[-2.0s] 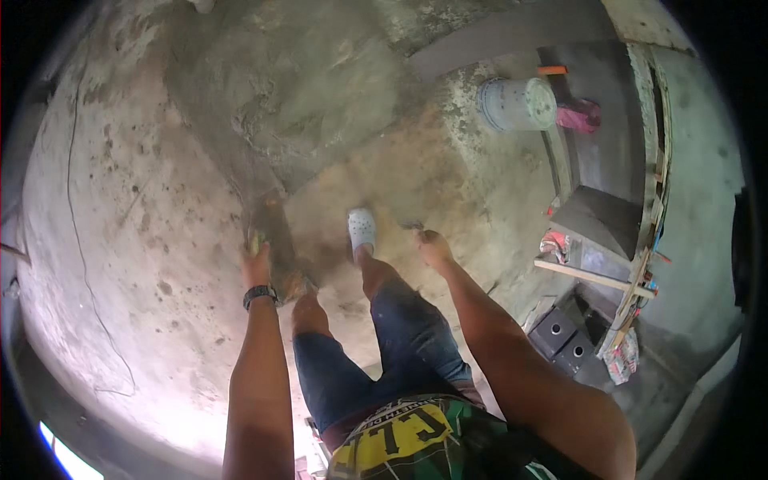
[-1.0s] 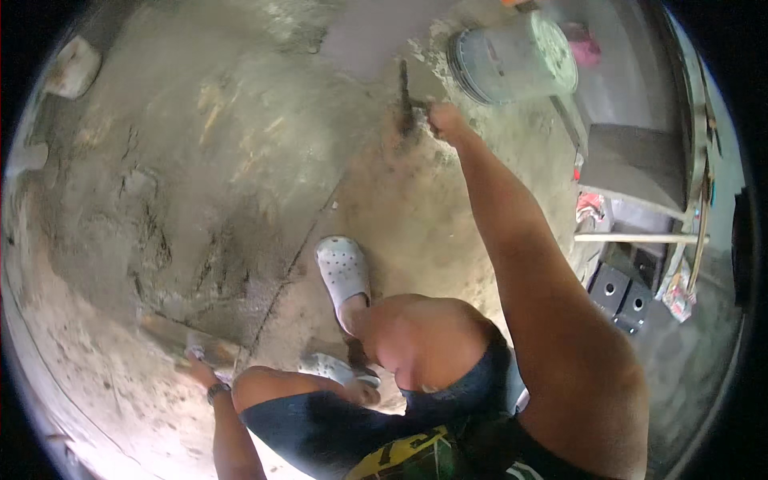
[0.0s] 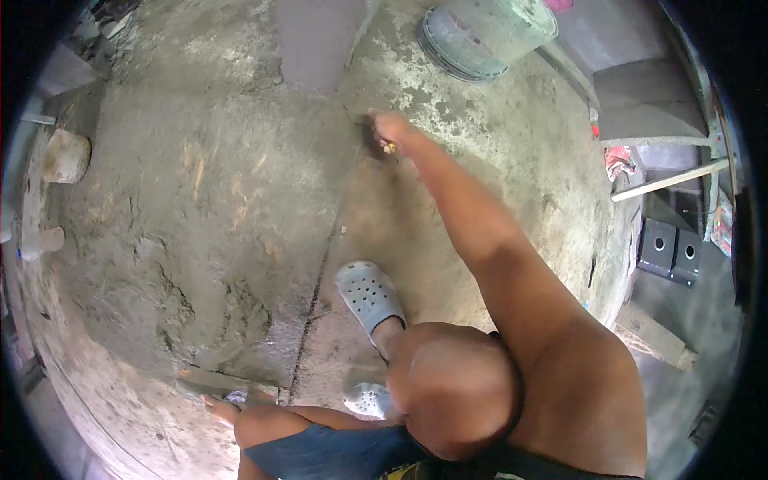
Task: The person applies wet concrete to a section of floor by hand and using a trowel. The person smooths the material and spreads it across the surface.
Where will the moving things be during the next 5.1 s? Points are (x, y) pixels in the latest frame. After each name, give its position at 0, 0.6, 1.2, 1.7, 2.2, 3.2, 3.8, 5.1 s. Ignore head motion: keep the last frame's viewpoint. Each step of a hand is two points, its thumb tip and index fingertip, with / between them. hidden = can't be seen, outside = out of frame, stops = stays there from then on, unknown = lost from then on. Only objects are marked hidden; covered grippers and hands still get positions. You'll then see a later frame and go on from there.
pointed metal trowel with black and yellow handle: (362, 106) (364, 111) (387, 138) (380, 123) (307, 124) (346, 109) (321, 98) (296, 84)
right hand: (369, 115)/(374, 128) (380, 111)/(382, 131) (408, 152)/(426, 158) (397, 133)/(418, 132) (329, 145)/(350, 141) (371, 132)/(390, 128) (337, 122)/(357, 119) (303, 114)/(318, 103)

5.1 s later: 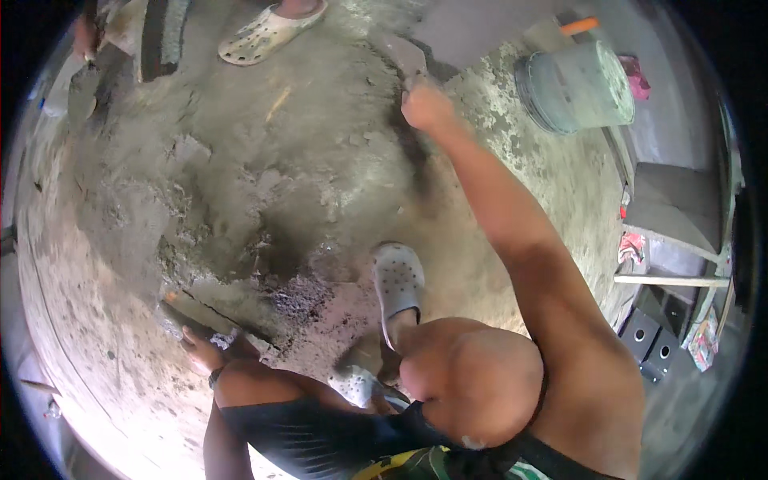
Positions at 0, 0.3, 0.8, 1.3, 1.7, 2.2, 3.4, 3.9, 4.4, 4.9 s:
pointed metal trowel with black and yellow handle: (409, 62) (395, 67) (446, 110) (407, 101) (427, 106) (381, 128) (452, 135) (265, 175) (267, 232) (297, 280)
rectangular wooden plastering float: (210, 328) (209, 322) (215, 319) (205, 328) (209, 322) (207, 322) (211, 309) (202, 325) (201, 326) (200, 311)
left hand: (184, 327)/(182, 336) (188, 326)/(185, 336) (190, 321)/(187, 331) (181, 327)/(179, 335) (187, 325)/(184, 334) (186, 325)/(183, 336) (196, 313)/(197, 321) (190, 328)/(191, 337) (190, 329)/(190, 337) (194, 315)/(199, 321)
right hand: (406, 92)/(420, 88) (397, 99)/(404, 93) (442, 155)/(451, 156) (416, 136)/(427, 132) (427, 133)/(436, 138) (387, 160)/(397, 164) (438, 175)/(442, 174) (268, 209)/(292, 220) (268, 249)/(278, 268) (301, 283)/(306, 289)

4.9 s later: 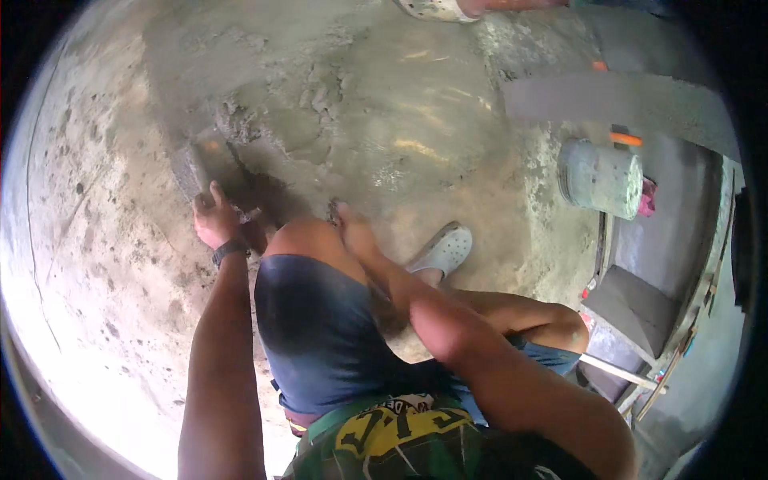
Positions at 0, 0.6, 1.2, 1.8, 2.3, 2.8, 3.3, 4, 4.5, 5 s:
pointed metal trowel with black and yellow handle: (336, 198) (322, 111) (317, 113) (299, 111) (356, 122) (486, 192) (503, 133) (522, 162) (507, 143) (511, 137)
rectangular wooden plastering float: (218, 182) (206, 193) (207, 194) (207, 196) (195, 198) (178, 201) (189, 215) (193, 210) (187, 204) (198, 210)
left hand: (213, 183)/(208, 194) (202, 195)/(194, 206) (201, 195)/(194, 207) (198, 196)/(188, 209) (189, 194)/(176, 208) (175, 195)/(159, 211) (179, 192)/(167, 209) (192, 190)/(176, 207) (182, 192)/(166, 206) (196, 191)/(176, 208)
right hand: (343, 201)/(337, 211) (327, 130)/(345, 121) (334, 122)/(351, 131) (306, 121)/(304, 144) (344, 140)/(352, 146) (487, 204)/(480, 204) (506, 137)/(501, 139) (519, 168)/(508, 171) (496, 162)/(498, 167) (507, 154)/(513, 162)

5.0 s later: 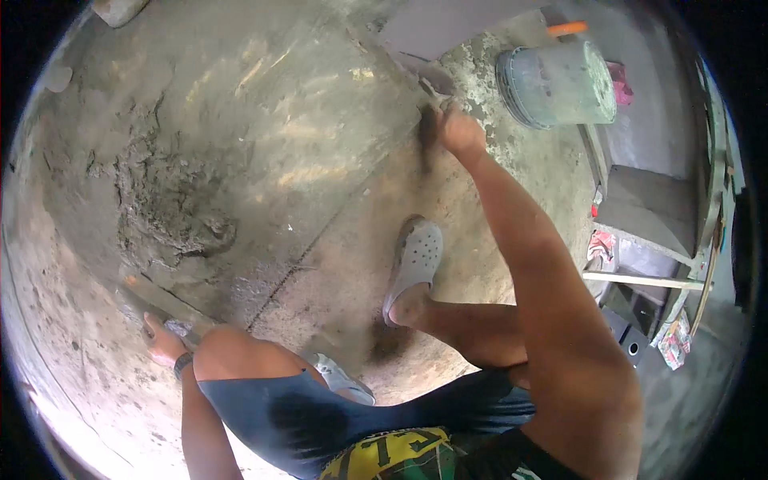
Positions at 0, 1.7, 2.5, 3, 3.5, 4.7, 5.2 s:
pointed metal trowel with black and yellow handle: (437, 88) (477, 72) (491, 53) (480, 73) (485, 69) (439, 70) (455, 79)
rectangular wooden plastering float: (166, 312) (182, 317) stops
left hand: (146, 310)/(144, 325) (270, 331)/(239, 298) (269, 338)/(240, 304) (272, 332)/(245, 297) (282, 357)/(249, 321) (293, 384)/(243, 344) (292, 397)/(242, 357)
right hand: (439, 110)/(453, 115) (493, 72)/(483, 79) (487, 68)/(493, 72) (485, 94)/(495, 95) (482, 93)/(491, 93) (438, 76)/(438, 81) (467, 89)/(461, 95)

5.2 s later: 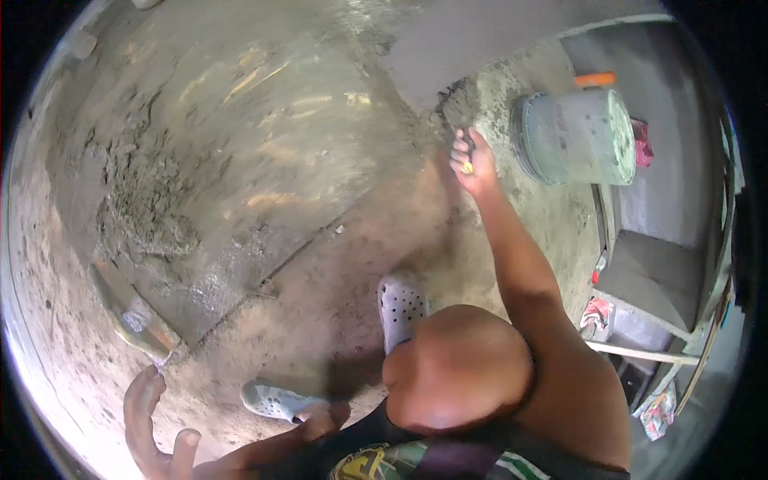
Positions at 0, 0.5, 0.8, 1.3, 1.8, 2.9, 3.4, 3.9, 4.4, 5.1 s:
pointed metal trowel with black and yellow handle: (460, 116) (361, 166) (377, 145) (488, 162) (439, 135) (476, 115) (458, 118) (478, 104) (483, 98) (441, 112)
left hand: (189, 429)/(152, 377) (215, 447)/(165, 384) (198, 444)/(160, 400) (189, 416)/(158, 368) (198, 431)/(157, 370) (194, 419)/(164, 373) (189, 414)/(159, 369) (188, 415)/(158, 372) (191, 422)/(152, 368) (190, 423)/(148, 363)
right hand: (472, 130)/(464, 135) (377, 197)/(369, 207) (379, 181)/(377, 183) (489, 171)/(484, 180) (454, 141)/(445, 150) (492, 122)/(469, 132) (476, 124)/(453, 136) (492, 115)/(467, 127) (485, 108)/(463, 122) (463, 119)/(444, 134)

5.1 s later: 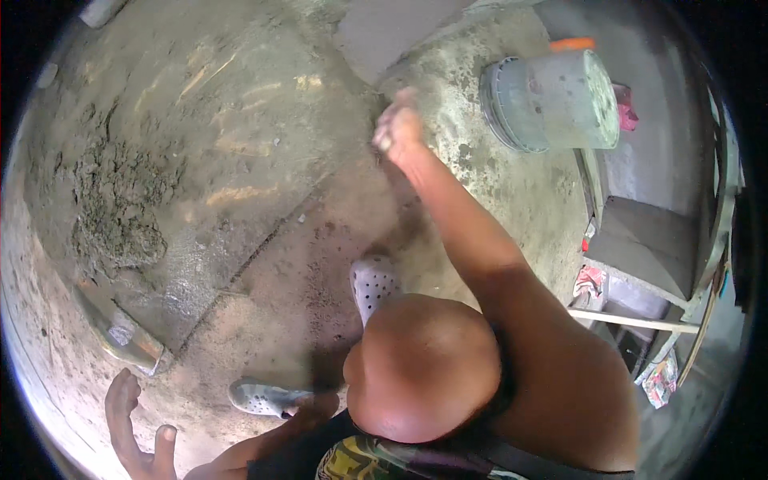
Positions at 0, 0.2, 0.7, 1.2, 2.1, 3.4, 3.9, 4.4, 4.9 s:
pointed metal trowel with black and yellow handle: (398, 86) (399, 85) (426, 114) (441, 134) (402, 122) (397, 121) (403, 116) (392, 98) (387, 101)
right hand: (423, 92)/(403, 109) (425, 86)/(409, 104) (438, 115)/(427, 136) (435, 153)/(432, 160) (411, 141)/(410, 153) (415, 129)/(433, 142) (428, 135)/(443, 142) (401, 142)/(417, 135) (399, 127)/(415, 131)

